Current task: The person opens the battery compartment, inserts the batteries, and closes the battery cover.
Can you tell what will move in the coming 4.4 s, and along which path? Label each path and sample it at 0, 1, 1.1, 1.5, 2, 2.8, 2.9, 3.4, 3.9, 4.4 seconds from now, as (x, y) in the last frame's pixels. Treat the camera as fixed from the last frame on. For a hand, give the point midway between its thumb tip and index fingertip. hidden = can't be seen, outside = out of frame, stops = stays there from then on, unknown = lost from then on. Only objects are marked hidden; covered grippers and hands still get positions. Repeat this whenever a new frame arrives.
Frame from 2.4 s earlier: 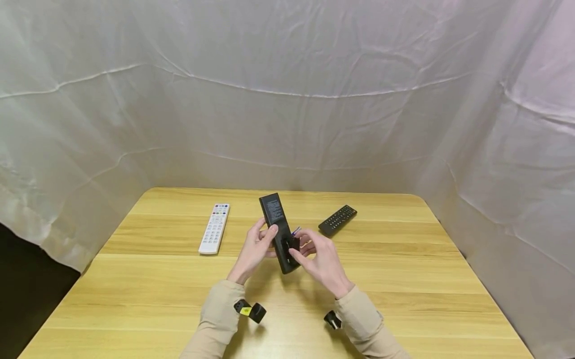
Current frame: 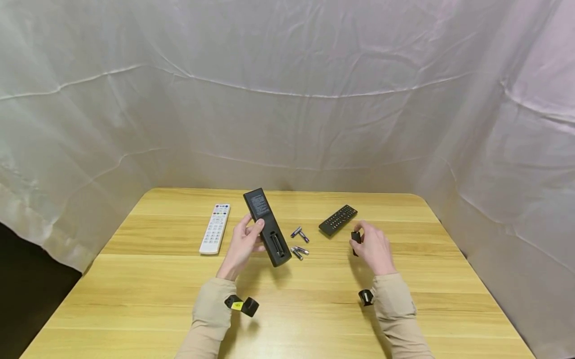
black battery cover: (356, 241) (362, 257) stops
small battery: (303, 250) (303, 250) (303, 250) (303, 250) (303, 250) (303, 250) (303, 250) (300, 249) (304, 247) (309, 239)
right hand: (355, 236) (362, 251) (362, 251) (362, 252) (360, 247) (307, 250) (307, 250) (306, 252) (310, 251) (311, 237)

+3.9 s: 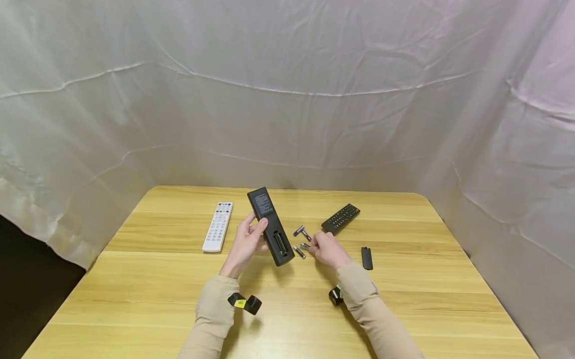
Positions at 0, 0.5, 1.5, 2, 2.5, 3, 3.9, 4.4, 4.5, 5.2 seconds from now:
small battery: (307, 245) (312, 238) (310, 230) (301, 234) (293, 242) (288, 244) (287, 243) (288, 244) stops
right hand: (312, 250) (314, 236) (311, 231) (306, 239) (298, 246) (294, 251) (290, 253) (292, 253) stops

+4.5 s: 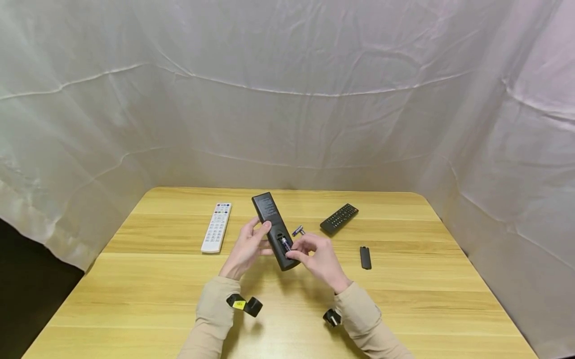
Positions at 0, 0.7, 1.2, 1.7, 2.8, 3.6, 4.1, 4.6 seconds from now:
small battery: (299, 253) (299, 253) (299, 253) (299, 253) (299, 253) (298, 252) (304, 248) (305, 238)
right hand: (291, 253) (294, 253) (294, 253) (299, 243) (301, 252) (298, 252) (304, 251) (305, 240)

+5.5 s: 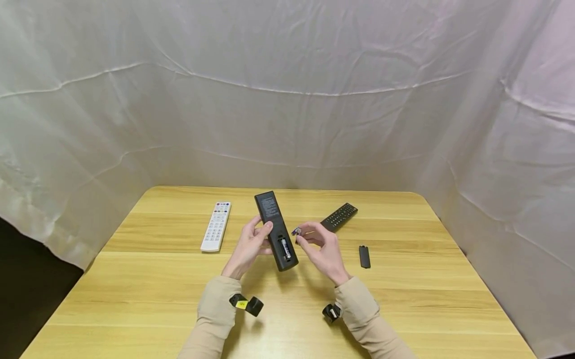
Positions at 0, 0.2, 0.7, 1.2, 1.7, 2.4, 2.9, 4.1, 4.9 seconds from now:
small battery: (297, 235) (296, 236) (293, 238) (285, 245) (285, 248) hidden hidden (287, 251) (288, 252)
right hand: (299, 233) (298, 233) (295, 236) (290, 241) (286, 243) (284, 248) (284, 250) stops

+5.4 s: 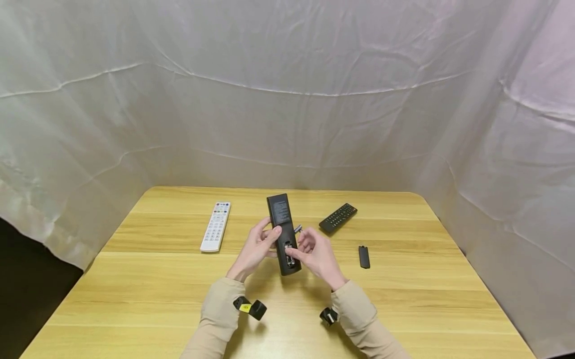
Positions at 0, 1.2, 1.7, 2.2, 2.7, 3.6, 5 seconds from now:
right hand: (294, 248) (295, 251) (303, 242) (317, 235) (338, 230) (361, 242) (360, 240)

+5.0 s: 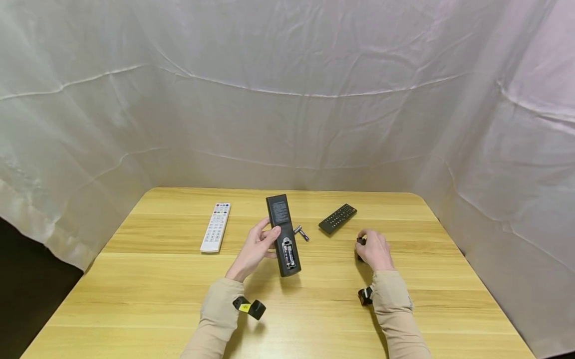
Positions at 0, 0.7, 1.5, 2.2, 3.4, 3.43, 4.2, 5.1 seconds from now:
black battery cover: (360, 247) (352, 233) (330, 230) (305, 237) (290, 246) (290, 246) stops
right hand: (359, 241) (351, 226) (330, 224) (304, 231) (288, 245) (288, 245) (292, 249) (286, 245)

